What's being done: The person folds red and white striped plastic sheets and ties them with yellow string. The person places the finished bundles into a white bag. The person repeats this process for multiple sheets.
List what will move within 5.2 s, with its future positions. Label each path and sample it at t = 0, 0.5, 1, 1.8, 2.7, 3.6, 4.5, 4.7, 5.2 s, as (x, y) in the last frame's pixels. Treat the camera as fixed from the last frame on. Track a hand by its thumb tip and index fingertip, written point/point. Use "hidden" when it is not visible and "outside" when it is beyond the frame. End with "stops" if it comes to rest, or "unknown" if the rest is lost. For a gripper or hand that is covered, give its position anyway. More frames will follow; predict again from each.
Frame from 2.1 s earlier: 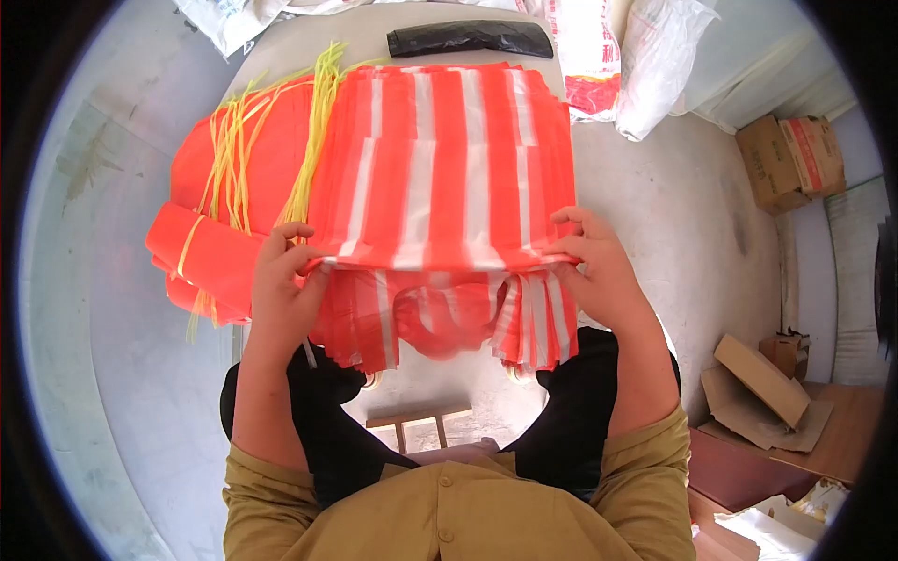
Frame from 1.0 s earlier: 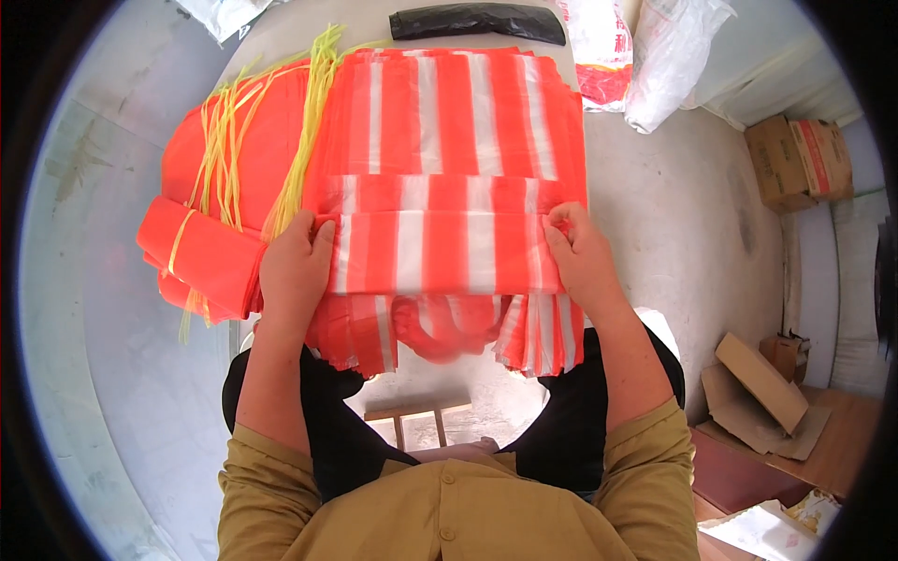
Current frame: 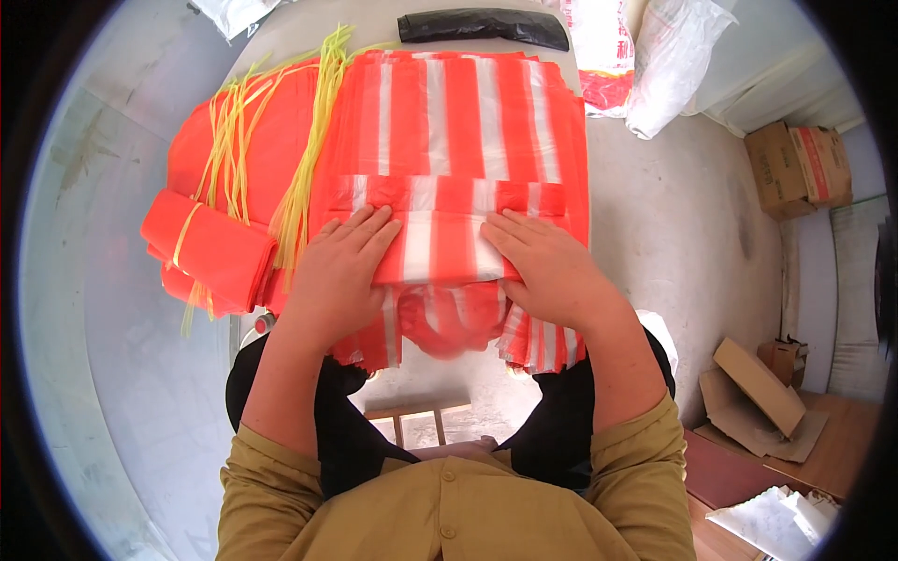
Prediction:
red and white striped plastic sheet bundle: (443, 233) (434, 252) (433, 216) (444, 247) (431, 255) (425, 242) (434, 254) (414, 261) (431, 251)
yellow string: hidden hidden hidden hidden hidden hidden (303, 198) (353, 177) (365, 180)
left hand: (370, 278)/(393, 221) (333, 268)/(337, 231) (397, 244)/(417, 194) (399, 289)/(403, 233) (395, 305)/(411, 249) (386, 297)/(393, 237) (311, 246)/(314, 253) (396, 296)/(405, 287) (417, 272)/(413, 241)
right hand: (513, 278)/(486, 227) (537, 256)/(531, 229) (474, 241)/(448, 195) (501, 230)/(499, 188) (442, 222)/(439, 186) (424, 226)/(474, 165) (443, 221)/(444, 203) (429, 233)/(419, 222) (440, 235)/(442, 219)

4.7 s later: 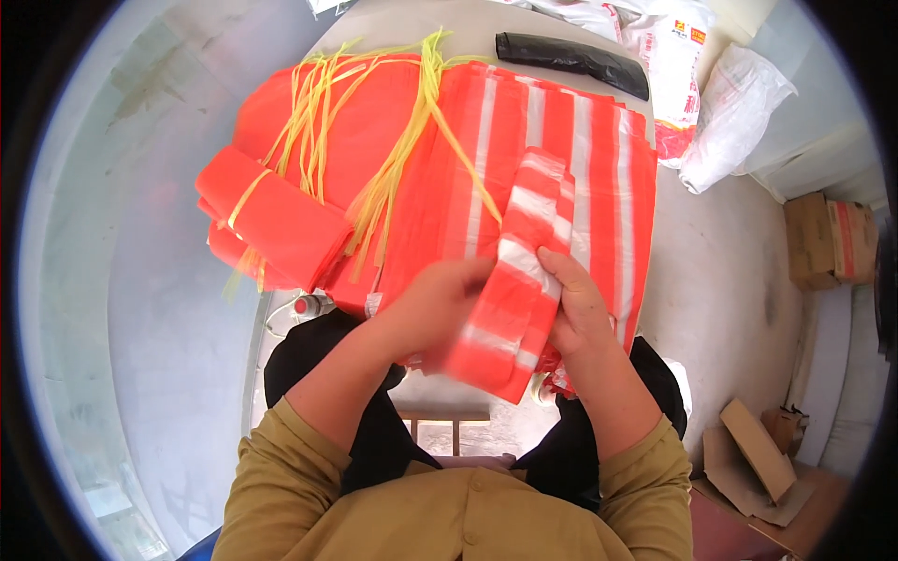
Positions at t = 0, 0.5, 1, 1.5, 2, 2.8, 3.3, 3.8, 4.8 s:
red and white striped plastic sheet bundle: (518, 273) (532, 267) (539, 262) (547, 270) (526, 280) (532, 286) stops
yellow string: (474, 180) (484, 185) (496, 217) (591, 235) (521, 218) (545, 247) (535, 251) (545, 249) (529, 254)
left hand: (495, 303)/(503, 296) (522, 284)/(513, 254) (519, 276)/(515, 224) (529, 286)/(528, 229) (481, 243)/(488, 222) (519, 260)/(526, 233) (518, 250)/(511, 247) (519, 251)/(515, 249) (499, 248)/(485, 250)
right hand: (541, 251)/(524, 237) (545, 254)/(541, 239) (618, 283)/(619, 290) (596, 249)/(573, 230) (531, 251)/(510, 218) (526, 246)/(513, 242) (544, 254)/(537, 231) (537, 260)/(538, 257) (543, 252)/(536, 262)

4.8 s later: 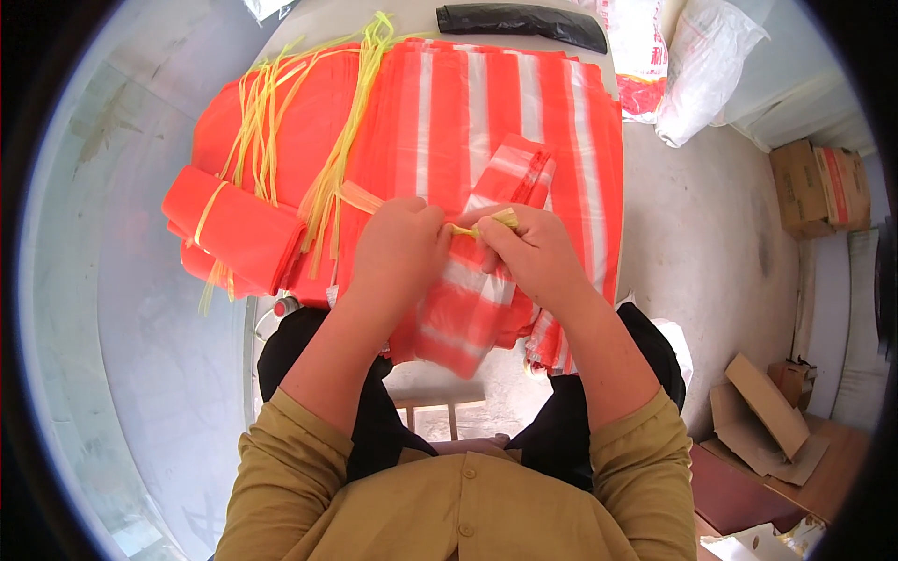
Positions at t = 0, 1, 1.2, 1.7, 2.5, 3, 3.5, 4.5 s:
red and white striped plastic sheet bundle: (481, 259) (474, 266) (474, 265) (475, 262) (480, 259) (475, 254) (458, 262) (505, 242)
yellow string: (470, 230) (469, 223) (470, 226) (468, 227) (469, 234) (464, 237) (467, 237) (503, 247)
left hand: (442, 228)/(428, 232) (457, 226)/(456, 226) (460, 237)/(455, 236) (456, 227)/(453, 231) (439, 204)/(430, 207) (440, 248)/(437, 237) (440, 231)/(464, 225) (476, 240)/(486, 237)
right hand: (482, 226)/(479, 238) (473, 236)/(478, 233) (480, 229)/(472, 211) (479, 230)/(471, 213) (496, 265)/(494, 258) (511, 256)/(519, 200) (505, 228)/(537, 176) (539, 193)/(533, 177)

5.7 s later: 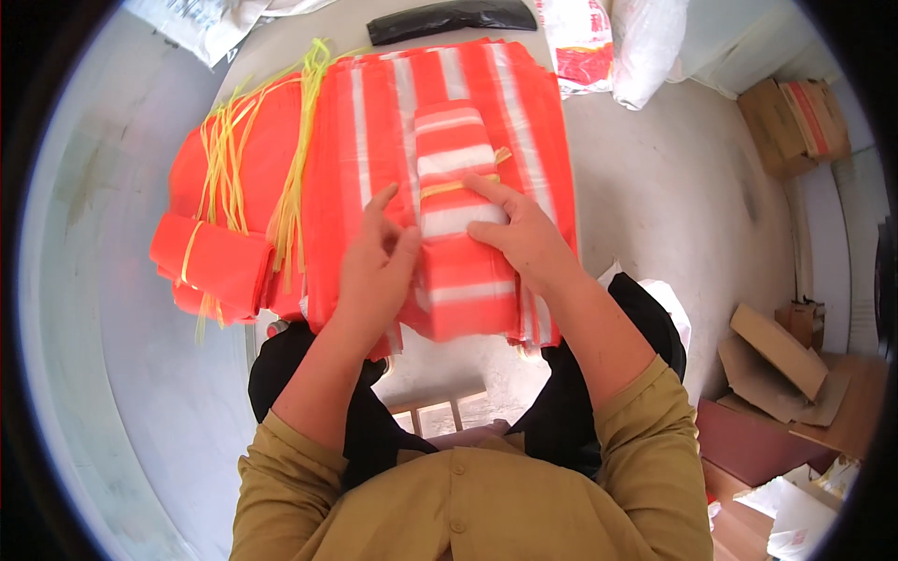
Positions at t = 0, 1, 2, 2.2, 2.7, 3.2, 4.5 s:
red and white striped plastic sheet bundle: (462, 220) (661, 340) (649, 344) (648, 336) (643, 333) (653, 335) hidden
yellow string: (455, 185) (664, 334) (667, 345) (667, 345) (667, 345) (667, 345) hidden
left hand: (414, 236)/(388, 187) (445, 215)/(437, 172) (464, 210)/(454, 168) (468, 209)/(459, 166) (471, 209)/(460, 166) (481, 209)/(470, 167) (368, 242)/(360, 196)
right hand: (471, 227)/(466, 181) (659, 361)/(664, 341) (627, 375)/(637, 362) (627, 371)/(634, 362) (626, 377)/(623, 376) (643, 370)/(648, 357) (656, 293)/(667, 273)

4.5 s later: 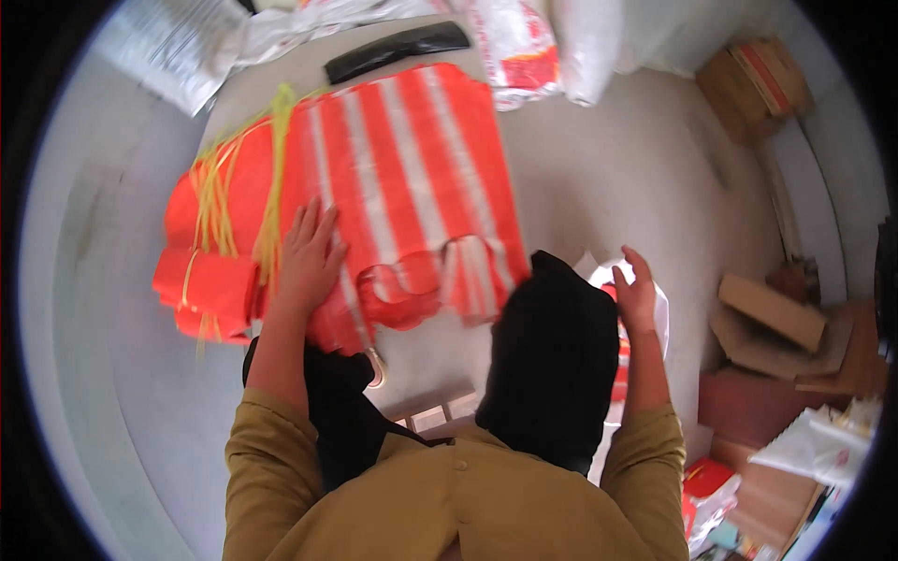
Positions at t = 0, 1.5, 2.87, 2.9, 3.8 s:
red and white striped plastic sheet: (407, 189) (450, 203) (405, 185) (404, 187) (417, 207)
left hand: (345, 246)/(336, 208) (411, 317)/(412, 310) (290, 247)/(288, 229) (291, 253)/(285, 231) (309, 301)/(323, 282)
right hand: (614, 271)/(623, 251) (428, 345)/(415, 324) (396, 219)/(389, 223) (394, 223)/(387, 226) (332, 312)/(326, 295)

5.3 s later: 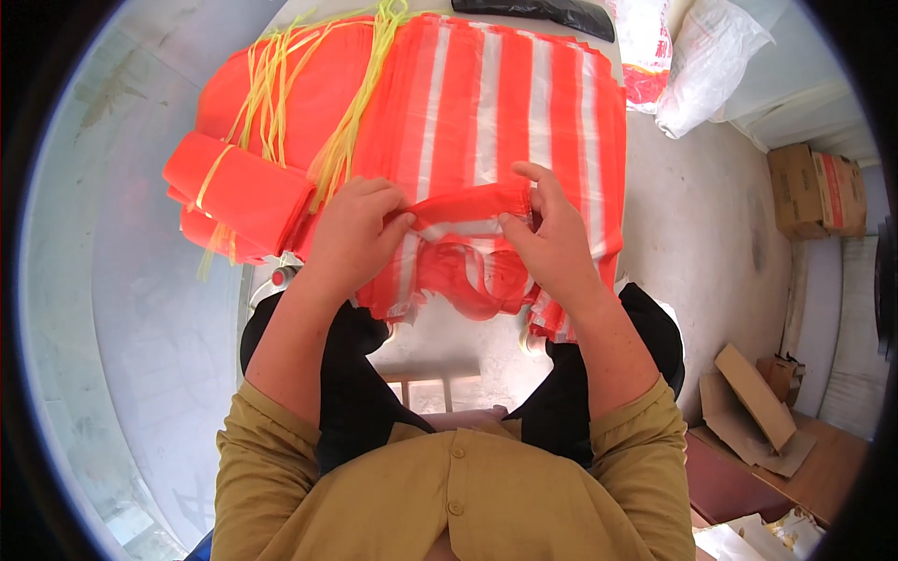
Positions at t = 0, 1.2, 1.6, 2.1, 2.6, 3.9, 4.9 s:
red and white striped plastic sheet: (498, 147) (518, 143) (525, 145) (543, 148) (554, 151) (523, 140) (528, 137)
left hand: (403, 217)/(401, 208) (475, 240)/(512, 216) (479, 248)/(517, 220) (504, 214)/(516, 203) (503, 218)/(519, 204) (486, 250)/(521, 237) (492, 213)/(500, 198)
right hand: (507, 214)/(507, 187) (541, 232)/(533, 210) (539, 253)/(537, 246) (643, 205)/(641, 184) (645, 256)/(623, 220) (529, 211)/(528, 196) (550, 238)/(546, 224)

